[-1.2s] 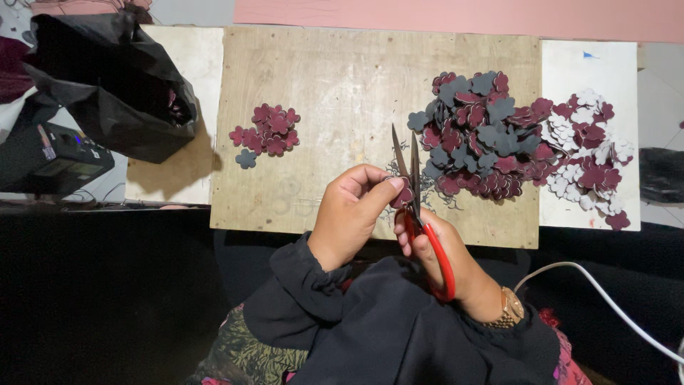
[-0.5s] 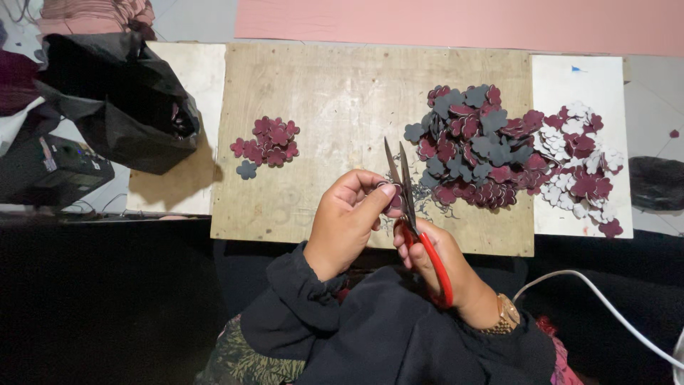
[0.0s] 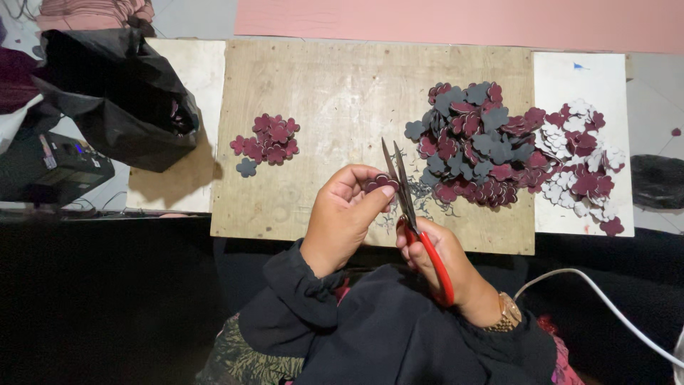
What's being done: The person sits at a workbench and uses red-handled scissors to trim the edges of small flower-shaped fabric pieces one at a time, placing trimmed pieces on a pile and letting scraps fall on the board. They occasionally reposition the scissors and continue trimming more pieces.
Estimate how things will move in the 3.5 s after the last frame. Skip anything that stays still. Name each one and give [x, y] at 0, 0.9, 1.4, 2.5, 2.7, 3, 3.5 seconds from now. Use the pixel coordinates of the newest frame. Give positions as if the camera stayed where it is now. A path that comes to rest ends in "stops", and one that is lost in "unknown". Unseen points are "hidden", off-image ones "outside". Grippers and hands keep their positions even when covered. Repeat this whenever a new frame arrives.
maroon fabric flower piece: [382, 187] [383, 187] [383, 188] [391, 182] [390, 184] [393, 184] [395, 181]

